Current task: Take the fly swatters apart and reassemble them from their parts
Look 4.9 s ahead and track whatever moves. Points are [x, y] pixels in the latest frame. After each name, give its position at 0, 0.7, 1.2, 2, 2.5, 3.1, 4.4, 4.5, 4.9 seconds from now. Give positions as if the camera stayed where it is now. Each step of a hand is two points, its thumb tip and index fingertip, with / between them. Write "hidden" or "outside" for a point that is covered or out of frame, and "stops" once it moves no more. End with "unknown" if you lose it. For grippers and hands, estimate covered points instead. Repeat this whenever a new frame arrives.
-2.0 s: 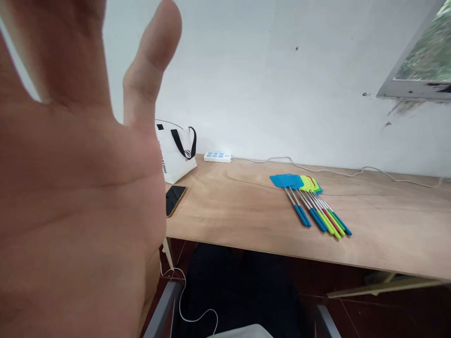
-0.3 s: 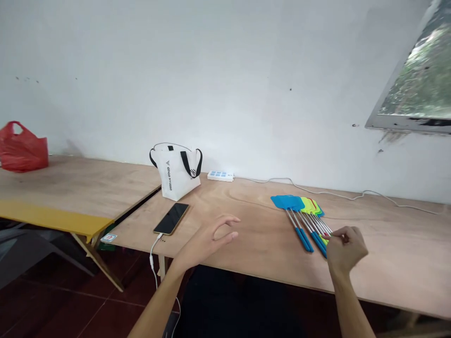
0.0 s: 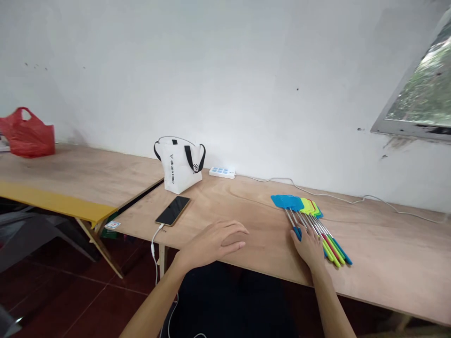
blue fly swatter heads: [287, 202] [285, 203] [280, 209] [278, 216] [297, 192] [330, 199] [368, 217] [370, 219] [336, 221]
blue-grip metal swatter handles: [299, 225] [300, 228] [306, 245] [301, 249] [302, 249] [292, 234] [308, 243] [307, 243] [275, 245]
left hand: [244, 243]/[250, 236] [245, 255]/[254, 242] [245, 262]/[254, 248] [243, 263]/[253, 249] [240, 232]/[245, 224] [243, 240]/[248, 232] [243, 240]/[249, 233] [243, 239]/[249, 233] [259, 253]/[257, 227]
right hand: [295, 230]/[297, 224] [299, 234]/[298, 227] [304, 246]/[297, 231] [296, 243]/[293, 230] [289, 224]/[289, 218] [299, 217]/[297, 211] [330, 215]/[318, 215] [333, 215]/[321, 216] [310, 215]/[299, 219]

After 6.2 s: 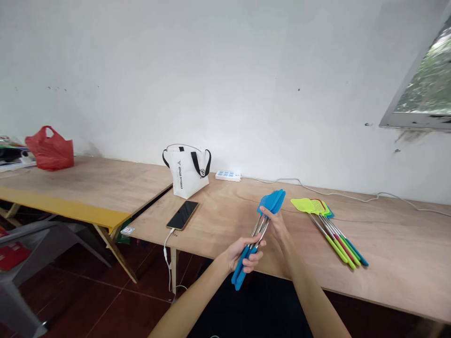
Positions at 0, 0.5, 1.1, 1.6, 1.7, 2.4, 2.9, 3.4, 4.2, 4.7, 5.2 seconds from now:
blue fly swatter heads: [272, 203] [278, 202] [271, 209] [264, 217] [258, 218] [246, 248] [243, 244] [246, 259] [246, 232] [254, 239] [251, 308]
blue-grip metal swatter handles: [249, 253] [255, 263] [246, 259] [233, 223] [231, 207] [238, 194] [240, 196] [235, 198] [234, 189] [241, 198] [208, 183]
left hand: [262, 238]/[262, 248] [268, 242]/[271, 259] [260, 228]/[271, 236] [259, 218]/[256, 213] [253, 204]/[252, 216] [244, 175]/[239, 192] [249, 182]/[240, 193] [239, 180]/[242, 186] [242, 181]/[240, 190] unknown
right hand: [261, 208]/[266, 198] [265, 209]/[276, 190] [259, 213]/[268, 202] unknown

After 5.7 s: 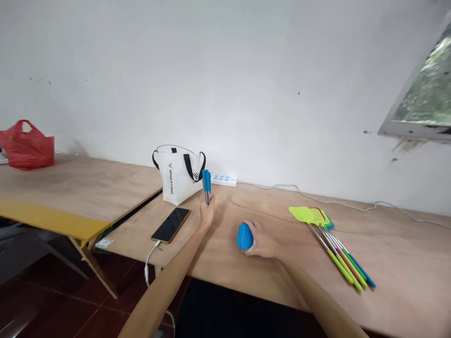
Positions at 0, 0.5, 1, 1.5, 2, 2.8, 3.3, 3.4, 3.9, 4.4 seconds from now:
blue fly swatter heads: [245, 237] [224, 199] [221, 190] [222, 195] [221, 201] [222, 195] stops
blue-grip metal swatter handles: [207, 187] [210, 180] [214, 179] [216, 183] [214, 190] [206, 190] [221, 198] [224, 200] [252, 227] [260, 221]
right hand: [245, 252]/[242, 221] [220, 209]/[226, 193] [216, 196]/[222, 185] [211, 208]/[220, 189] [222, 218]/[216, 206] [217, 203]/[215, 195] [243, 199]/[243, 178] [252, 204]/[247, 181] [263, 236]/[253, 217] [267, 221]/[269, 215]

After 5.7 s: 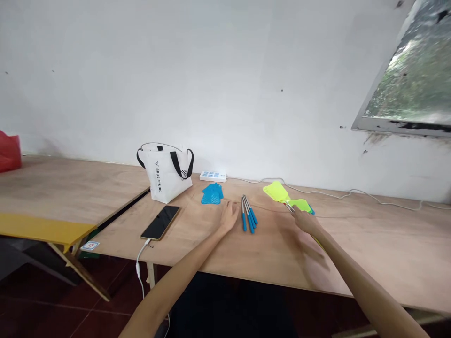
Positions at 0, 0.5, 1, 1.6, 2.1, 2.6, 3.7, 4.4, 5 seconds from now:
yellow and red swatter heads: [276, 192] [237, 219] [234, 234] [230, 254] [225, 262] [136, 229] [213, 210] [211, 207] [207, 204]
yellow and red-grip swatter handles: [302, 220] [276, 231] [277, 238] [286, 244] [288, 241] [378, 225] [327, 244] [321, 245] [307, 234]
left hand: [239, 205]/[240, 203] [230, 213]/[255, 213] [223, 219]/[244, 213] [213, 232]/[241, 226] [207, 234]/[233, 231] [122, 216]/[150, 198] [220, 221]/[225, 212] [218, 220]/[223, 209] [220, 216]/[227, 208]
right hand: [294, 215]/[292, 213] [262, 231]/[252, 227] [258, 239]/[250, 237] [262, 250]/[263, 254] [263, 246]/[265, 251] [368, 223]/[368, 227] [310, 235]/[304, 234] [305, 237]/[298, 238] [299, 210]/[296, 221]

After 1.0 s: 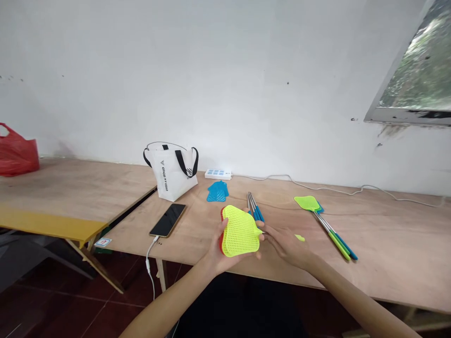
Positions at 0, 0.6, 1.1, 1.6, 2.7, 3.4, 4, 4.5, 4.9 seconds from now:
yellow and red swatter heads: [240, 232] [236, 252] [231, 260] [143, 227] [219, 207] [216, 205] [213, 202] stops
yellow and red-grip swatter handles: [284, 237] [295, 243] [297, 240] [394, 223] [337, 243] [331, 244] [316, 233] [271, 217] [267, 219]
left hand: [229, 216]/[250, 211] [219, 230]/[247, 224] [213, 232]/[239, 229] [129, 214]/[156, 196] [226, 218]/[230, 209] [224, 217]/[229, 207] [226, 214]/[232, 206] [269, 234]/[265, 214] [269, 234]/[262, 221]
right hand: [264, 237]/[256, 234] [269, 248]/[270, 252] [270, 244]/[272, 250] [381, 221]/[382, 224] [319, 234]/[312, 232] [313, 236]/[306, 236] [307, 208]/[304, 219] [261, 191]/[261, 196] [261, 201]/[264, 203]

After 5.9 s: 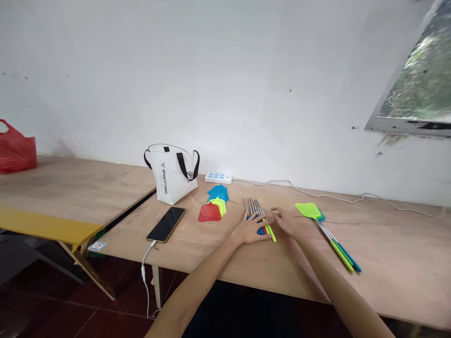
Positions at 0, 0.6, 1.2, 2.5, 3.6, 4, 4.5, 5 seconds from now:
green and blue swatter heads: [309, 211] [318, 214] [298, 208] [253, 282] [202, 217] [218, 217] [217, 211] [218, 218]
green and blue-grip swatter handles: [340, 249] [344, 255] [323, 240] [307, 277] [374, 288] [393, 291] [394, 291] [396, 293]
left hand: [273, 239]/[273, 224] [274, 236]/[273, 224] [266, 213]/[266, 208] [237, 268]/[269, 250] [207, 229]/[217, 203] [214, 227]/[226, 214] [213, 222]/[223, 207] [214, 228]/[225, 212]
right hand: [277, 215]/[272, 211] [324, 231]/[326, 229] [311, 228]/[307, 225] [283, 282]/[271, 286] unknown

